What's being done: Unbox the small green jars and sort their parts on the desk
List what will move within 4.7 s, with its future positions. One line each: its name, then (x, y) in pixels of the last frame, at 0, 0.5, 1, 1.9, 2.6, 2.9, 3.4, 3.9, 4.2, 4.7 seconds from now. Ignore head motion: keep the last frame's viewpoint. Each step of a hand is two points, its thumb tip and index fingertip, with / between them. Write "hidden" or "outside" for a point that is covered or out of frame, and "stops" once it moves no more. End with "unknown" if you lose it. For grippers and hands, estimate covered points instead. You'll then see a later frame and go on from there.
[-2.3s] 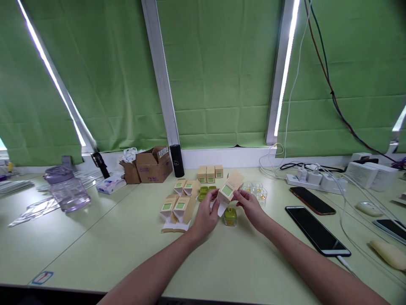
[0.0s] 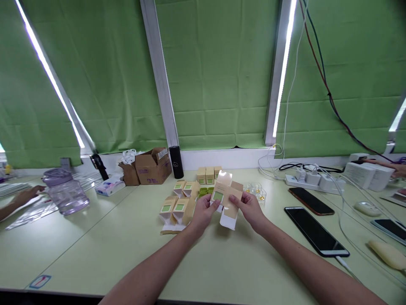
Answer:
small tan carton with green label: (226, 199) (220, 191) (226, 198) (212, 181) (248, 172) (245, 174) stops
green jar cap: (229, 215) (229, 215) (229, 215) (229, 215) (229, 215) (229, 215) (229, 215) (229, 209) (224, 200) (229, 198)
clear jar base: (230, 223) (230, 223) (230, 223) (230, 223) (230, 223) (230, 223) (230, 222) (230, 218) (226, 207) (233, 201)
left hand: (223, 199)/(223, 201) (208, 192)/(210, 186) (210, 196)/(215, 192) (214, 190)/(213, 190) (219, 198)/(219, 196) (221, 200)/(221, 198) (229, 221)/(229, 202) (228, 218)/(227, 204) (225, 204)/(220, 196) (223, 203)/(225, 197)
right hand: (231, 195)/(228, 196) (236, 192)/(235, 196) (234, 198)/(234, 197) (228, 190)/(226, 192) (253, 171)/(255, 171) (253, 175)/(255, 175) (260, 169)/(258, 167) (233, 200)/(235, 194) (227, 204)/(225, 200) (236, 195)/(231, 198)

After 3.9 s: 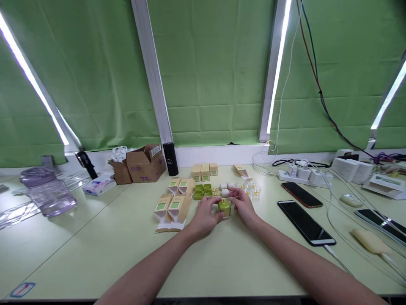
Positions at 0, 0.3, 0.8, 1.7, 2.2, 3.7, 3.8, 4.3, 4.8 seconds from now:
green jar cap: (225, 205) (220, 197) (225, 194) (221, 194) (219, 196) (215, 197) stops
clear jar base: (225, 213) (222, 204) (229, 197) (226, 197) (226, 199) (258, 197) (258, 197) (259, 199) hidden
white inner jar cup: hidden hidden (228, 195) (226, 196) (224, 197) (219, 197) stops
left hand: (223, 214)/(223, 200) (221, 201)/(216, 193) (218, 200)/(220, 193) (215, 194)/(216, 190) (216, 195)/(215, 195) (212, 192)/(209, 195) stops
right hand: (229, 196)/(230, 190) (222, 201)/(220, 196) (231, 191)/(226, 194) (228, 196)/(229, 187) (223, 203)/(227, 187) (268, 199)/(266, 202) (268, 200)/(266, 203) (267, 198)/(262, 195) (234, 187)/(228, 185)

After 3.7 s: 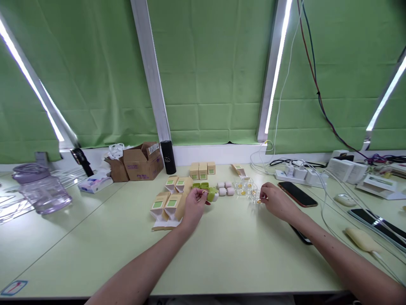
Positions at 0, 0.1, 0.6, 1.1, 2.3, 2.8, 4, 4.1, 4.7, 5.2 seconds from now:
left hand: (209, 191)/(206, 194) (210, 191)/(206, 195) (210, 191)/(206, 195) (209, 191)/(205, 196) (207, 190)/(205, 194) (210, 191)/(206, 190) (217, 200)/(218, 193) (217, 200)/(218, 193) (216, 199)/(219, 194) (214, 197)/(218, 193)
right hand: (264, 198)/(263, 201) (265, 199)/(263, 202) (263, 198)/(259, 194) (231, 186)/(225, 184) (219, 198)/(221, 191) (220, 198)/(224, 192) (219, 204)/(212, 192) stops

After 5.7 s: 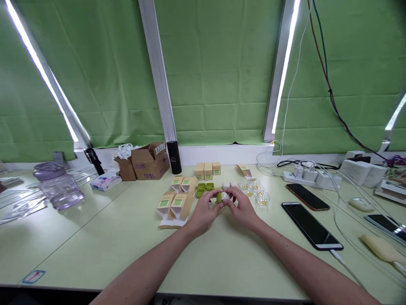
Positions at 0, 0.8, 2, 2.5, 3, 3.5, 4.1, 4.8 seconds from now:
green jar cap: (219, 197) (213, 191) (215, 192) (215, 192) (215, 192) (216, 192) (217, 192) (220, 193)
white inner jar cup: (225, 197) (236, 186) (240, 186) (237, 194) (236, 196) (236, 196) (237, 196) hidden
left hand: (224, 202)/(222, 191) (215, 194)/(212, 186) (216, 194)/(213, 185) (216, 195)/(213, 186) (216, 195)/(214, 186) (216, 195)/(214, 186) (218, 197)/(215, 187) (223, 199)/(216, 190)
right hand: (224, 199)/(222, 194) (240, 183)/(236, 185) (240, 191)/(240, 179) (244, 199)/(237, 196) (244, 200)/(237, 199) (246, 199)/(235, 195) (245, 196)/(236, 192) (226, 202)/(225, 189)

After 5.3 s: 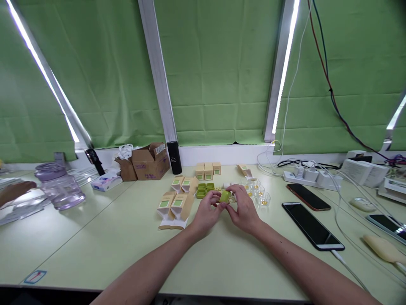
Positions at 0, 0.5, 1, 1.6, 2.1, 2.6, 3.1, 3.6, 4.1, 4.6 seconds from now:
left hand: (227, 201)/(223, 197) (223, 198)/(218, 193) (220, 200)/(220, 193) (220, 199)/(221, 196) (219, 200)/(219, 201) (219, 201)/(219, 202) (219, 198)/(219, 197) (220, 202)/(218, 190) stops

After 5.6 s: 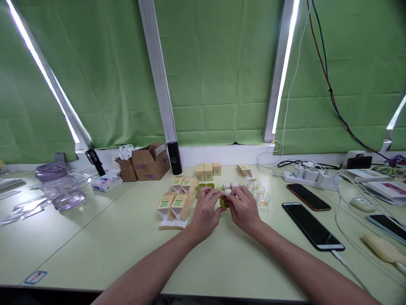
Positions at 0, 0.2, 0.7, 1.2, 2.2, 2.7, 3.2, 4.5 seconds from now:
green jar cap: (224, 202) (224, 202) (223, 201) (223, 200) (222, 199) (212, 192) (208, 189) (209, 189)
left hand: (222, 207)/(227, 196) (221, 206)/(227, 195) (220, 205)/(225, 194) (220, 205)/(224, 193) (219, 204)/(223, 192) (212, 197)/(212, 186) (209, 193)/(204, 182) (206, 185)/(206, 191)
right hand: (231, 199)/(225, 203) (230, 199)/(225, 203) (230, 199)/(226, 203) (229, 199)/(226, 204) (228, 200)/(226, 204) (227, 201)/(224, 205) (225, 198)/(223, 201) (223, 212)/(222, 214)

